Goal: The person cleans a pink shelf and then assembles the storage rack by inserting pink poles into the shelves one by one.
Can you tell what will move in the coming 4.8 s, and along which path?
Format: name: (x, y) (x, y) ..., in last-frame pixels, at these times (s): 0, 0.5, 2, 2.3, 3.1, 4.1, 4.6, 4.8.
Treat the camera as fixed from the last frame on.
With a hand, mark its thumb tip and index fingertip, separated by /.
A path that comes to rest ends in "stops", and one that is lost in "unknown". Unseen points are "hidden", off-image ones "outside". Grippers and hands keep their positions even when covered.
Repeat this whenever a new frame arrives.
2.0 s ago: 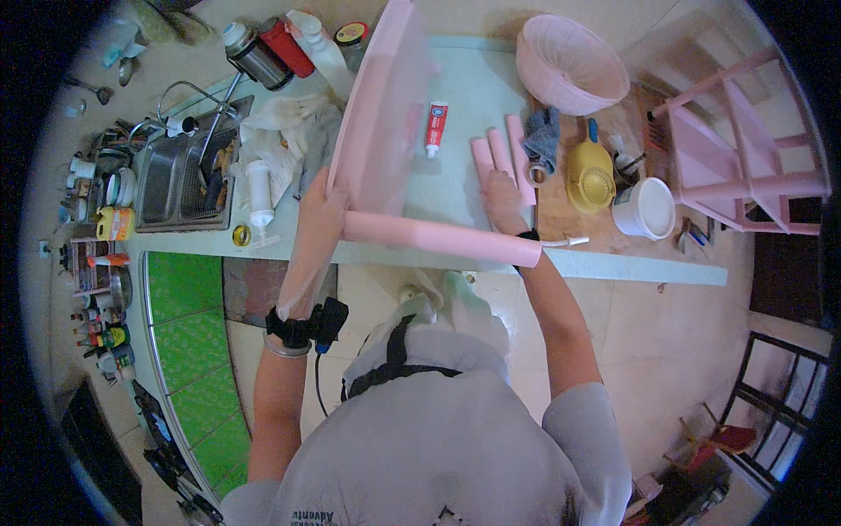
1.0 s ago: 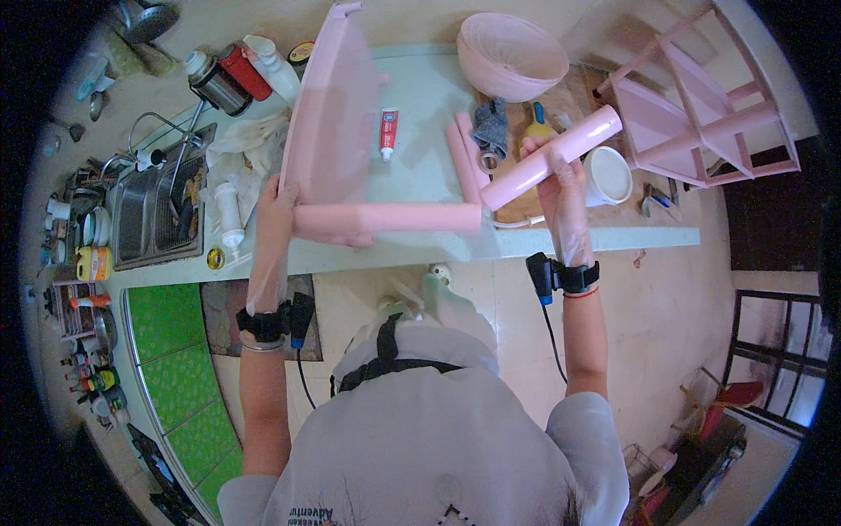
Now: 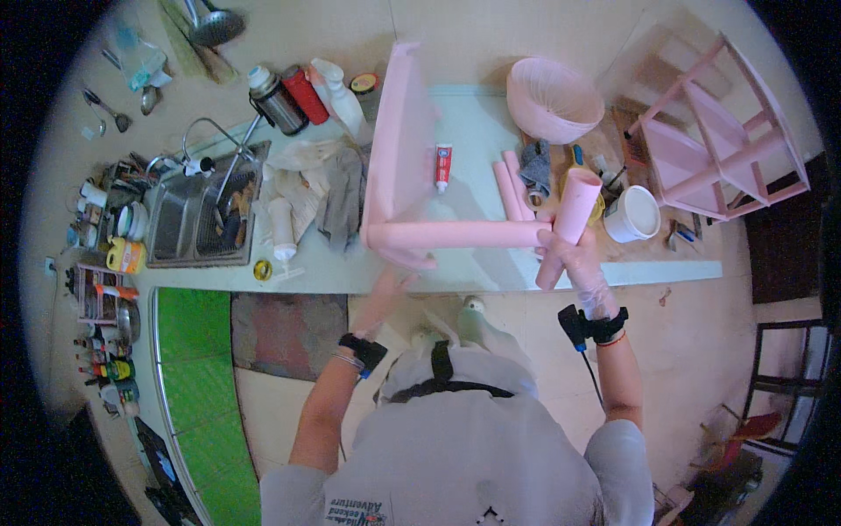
pink shelf tray: (401, 151) (396, 165) (385, 139) (372, 137) (377, 127) (375, 129) (370, 117) (377, 113)
pink pole: (568, 226) (573, 178) (498, 177) (477, 182) (492, 174) (485, 155) (471, 177) (472, 175)
left hand: (412, 273)/(406, 252) (427, 259)/(423, 248) (393, 60)/(389, 69) (369, 59)/(367, 71) (362, 131)/(366, 98) (389, 213)/(384, 196) (382, 215)/(376, 203) (381, 214)/(371, 201)
right hand: (541, 228)/(541, 215) (539, 178)/(539, 166) (481, 197)/(473, 140) (459, 202)/(451, 143) (461, 184)/(449, 129) (519, 178)/(533, 134) (519, 178)/(519, 161) (506, 173)/(513, 158)

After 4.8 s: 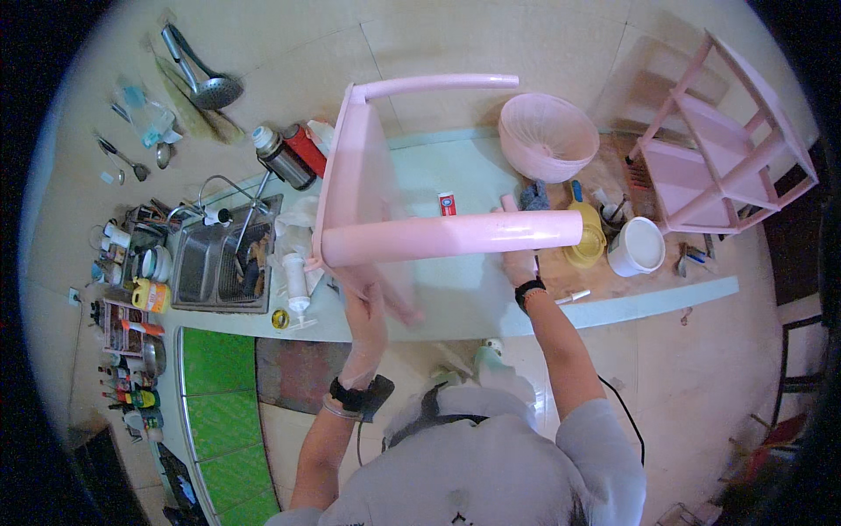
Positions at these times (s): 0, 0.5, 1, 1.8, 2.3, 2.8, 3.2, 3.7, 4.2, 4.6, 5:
pink shelf tray: (361, 184) (361, 210) (400, 248) (405, 249) (409, 251) (405, 248) (402, 248) (411, 255) (405, 255) (394, 258) (384, 259)
pink pole: (457, 235) (447, 120) (429, 115) (437, 133) (442, 137) (441, 139) (439, 140) (455, 154) (444, 147) (435, 142) (430, 141)
pink pole: (506, 243) (506, 234) (524, 271) (512, 335) (505, 323) (526, 320) (512, 331) (502, 344) (489, 348) (473, 326) (437, 212)
left hand: (373, 280)/(364, 267) (361, 232)/(353, 219) (386, 174)/(388, 179) (418, 311)/(407, 286) (422, 311)/(414, 286) (419, 311)/(410, 284) (415, 309)/(407, 284) (418, 313)/(412, 287) (414, 310)/(409, 282) (396, 299)/(400, 281) (407, 342)/(396, 309)
right hand: (502, 220)/(509, 203) (509, 242)/(511, 226) (524, 282)/(527, 251) (507, 345)/(496, 313) (511, 325)/(504, 296) (541, 307)/(546, 286) (535, 319)/(535, 305) (523, 338)/(526, 325) (504, 358)/(505, 337) (513, 320)/(501, 297) (512, 200)/(508, 169)

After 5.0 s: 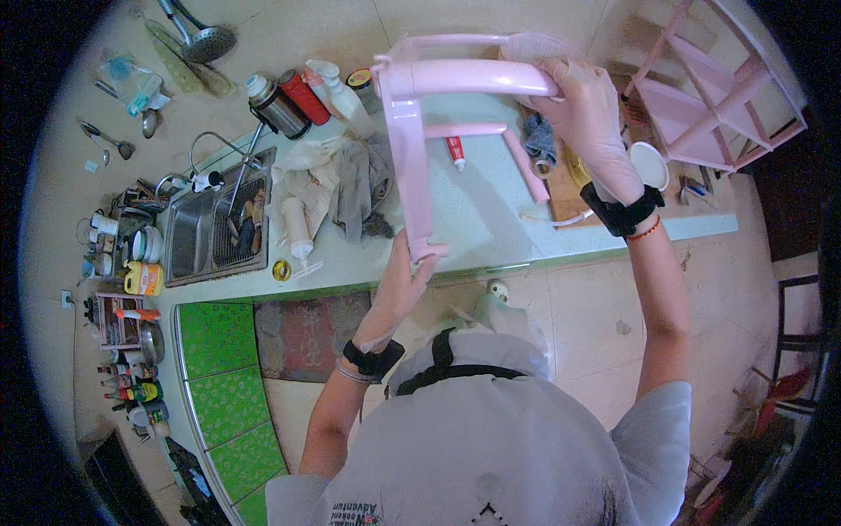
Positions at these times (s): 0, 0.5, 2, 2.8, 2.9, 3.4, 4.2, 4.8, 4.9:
pink shelf tray: (407, 158) (379, 112) (387, 77) (382, 86) (384, 86) (386, 90) (387, 83) stops
pink pole: (453, 39) (473, 44) (463, 83) (456, 104) (459, 105) hidden hidden hidden hidden
pink pole: (480, 76) outside outside outside outside outside outside stops
pink pole: (524, 166) (524, 166) (511, 131) (549, 60) (555, 62) (512, 78) (528, 89) (516, 90) (516, 89)
left hand: (431, 257)/(416, 223) (374, 212)/(375, 196) (358, 101)/(365, 107) (373, 103)/(371, 94) (375, 104)/(372, 93) (384, 105)/(378, 94) (410, 80)/(375, 78) (403, 88)/(374, 79) (404, 87)/(375, 78)
right hand: (538, 90)/(534, 60) (536, 4)/outside (503, 142)/(507, 124) (526, 70)/(530, 60) (543, 56)/(536, 57) (541, 61)/(514, 65) (543, 83)/(521, 79) (511, 142)/(511, 116) (520, 126)/(513, 88)

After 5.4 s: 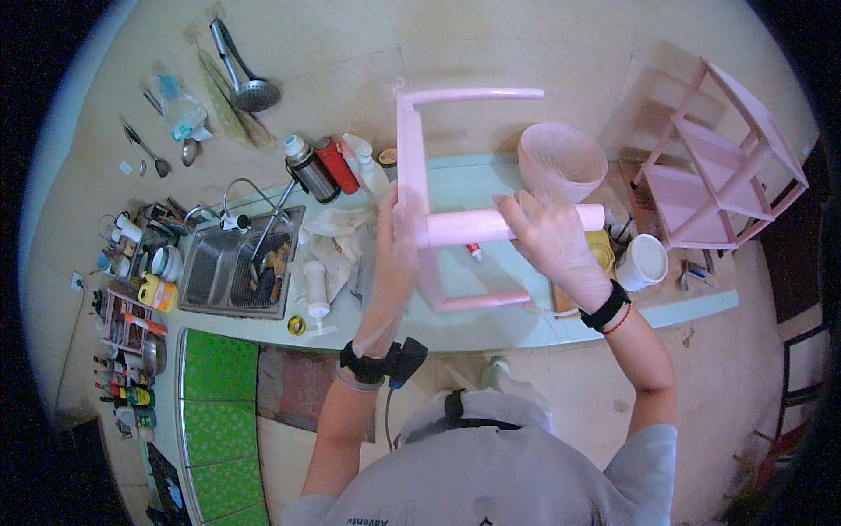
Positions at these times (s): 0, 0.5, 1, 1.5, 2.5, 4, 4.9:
pink shelf tray: (414, 191) (418, 187) (432, 182) (555, 156) hidden hidden hidden
pink pole: hidden hidden (473, 217) (628, 158) hidden hidden hidden
pink pole: (478, 93) (478, 91) (499, 80) (696, 93) hidden hidden hidden
pink pole: (515, 224) (516, 220) (536, 191) (705, 205) hidden hidden hidden
left hand: (398, 200)/(402, 181) (406, 201)/(404, 179) (413, 311)/(386, 276) (415, 288)/(376, 257) unknown
right hand: (514, 217)/(509, 204) (507, 221)/(499, 199) (507, 192)/(513, 173) (685, 212)/(704, 199) unknown

